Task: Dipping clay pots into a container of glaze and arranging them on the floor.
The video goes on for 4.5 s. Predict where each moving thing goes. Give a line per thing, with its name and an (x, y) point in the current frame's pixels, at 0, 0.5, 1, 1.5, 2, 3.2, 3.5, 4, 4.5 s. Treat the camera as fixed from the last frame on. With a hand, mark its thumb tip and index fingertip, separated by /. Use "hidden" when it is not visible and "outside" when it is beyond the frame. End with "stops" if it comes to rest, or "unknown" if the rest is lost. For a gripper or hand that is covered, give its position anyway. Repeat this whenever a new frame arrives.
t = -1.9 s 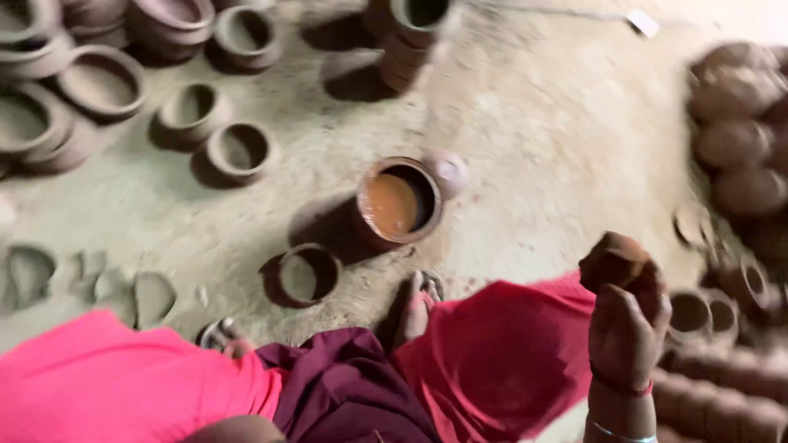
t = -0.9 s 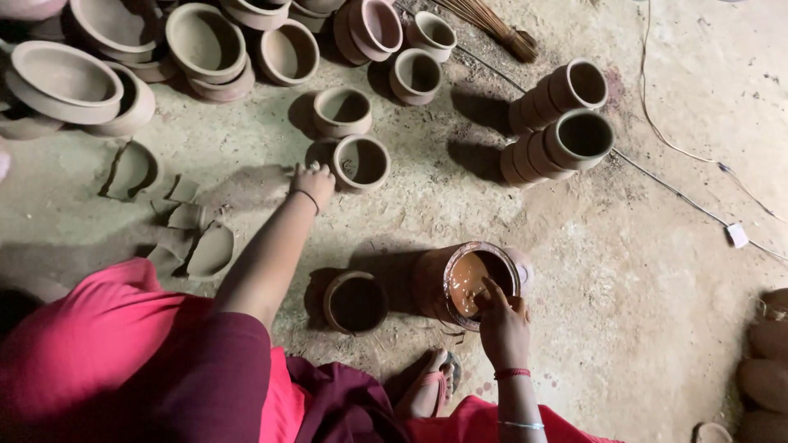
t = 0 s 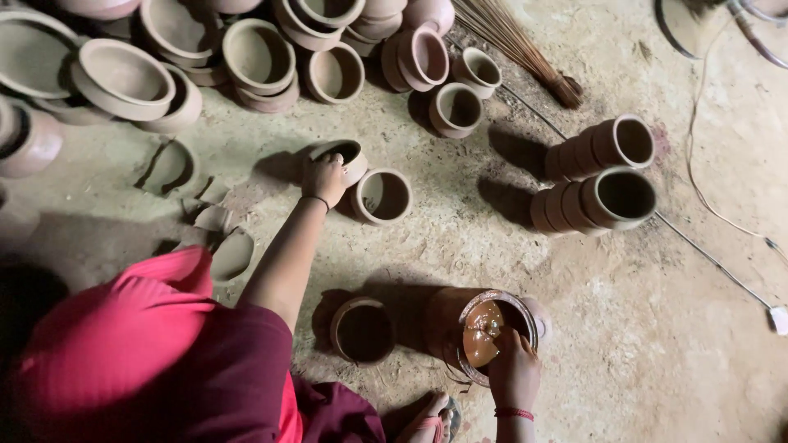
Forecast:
small clay pot: (337, 161) (357, 220) (396, 293) (382, 327) (419, 331) (426, 363) (420, 362) (401, 345) (400, 356)
glaze-soaked brown rag: (502, 341) (488, 330) (496, 320) (497, 327) (446, 366) (484, 377) (447, 389) (410, 374) (426, 377)
left hand: (340, 169)/(339, 162) (327, 222)/(338, 230) (374, 303)/(369, 312) (362, 289)/(372, 300) (364, 295)/(393, 291) (341, 313)/(401, 316) (354, 320)/(400, 316) (371, 300)/(396, 311) (389, 324)/(376, 344)
right hand: (503, 341)/(501, 325) (491, 336)/(485, 327) (497, 323)/(493, 319) (493, 327)/(499, 320) (455, 379)/(449, 362) (473, 382)/(478, 348) (447, 396)/(444, 373) (436, 378)/(427, 357) (429, 391)/(433, 362)

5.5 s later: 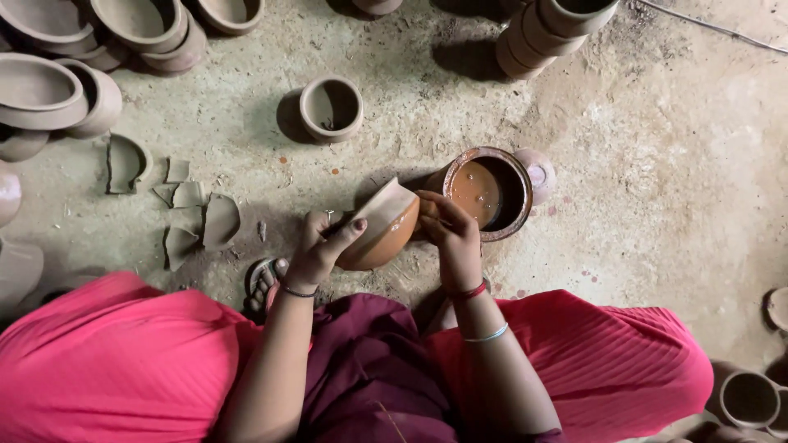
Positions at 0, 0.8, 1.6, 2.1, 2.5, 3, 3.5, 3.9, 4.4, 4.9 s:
small clay pot: (379, 226) (361, 216) (376, 231) (365, 201) (376, 192) (383, 195) (385, 196) (382, 198) (383, 203) (371, 208)
glaze-soaked brown rag: (427, 217) (367, 244) (411, 202) (398, 209) (404, 212) (413, 224) (413, 230) (409, 230) (409, 224) (392, 226)
left hand: (356, 224)/(361, 241) (334, 204)/(351, 227) (338, 208)/(367, 217) (345, 232)/(382, 201) (387, 256)/(390, 202) (344, 224)/(377, 189) (307, 210)/(367, 186) (320, 214)/(368, 184) (376, 255)/(396, 206) (337, 216)/(378, 195)
right hand: (423, 222)/(415, 195) (377, 261)/(353, 243) (409, 215)/(402, 187) (403, 224)/(391, 200) (411, 227)/(400, 202) (419, 239)/(406, 215) (420, 241)/(407, 222) (418, 242)/(404, 222) (416, 238)/(403, 214) (403, 238)/(392, 214)

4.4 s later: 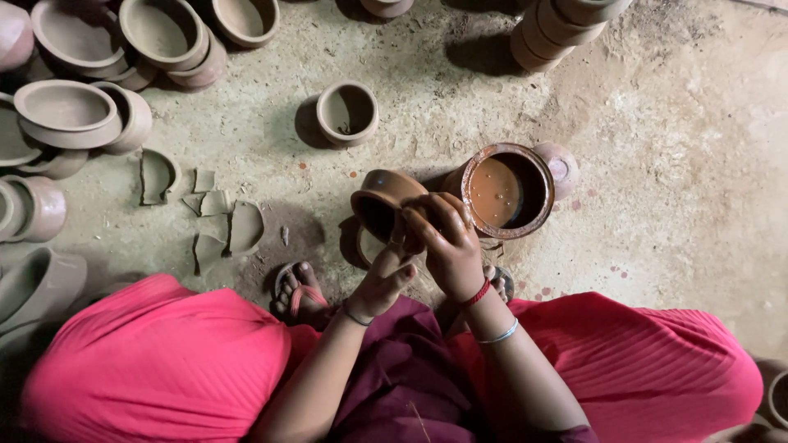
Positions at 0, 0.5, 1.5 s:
small clay pot: (388, 204) (378, 210) (395, 238)
left hand: (383, 256)/(402, 206) (345, 221)/(385, 197) (326, 201)/(342, 180)
right hand: (424, 236)/(408, 214) (412, 238)/(399, 214) (420, 220)/(423, 201)

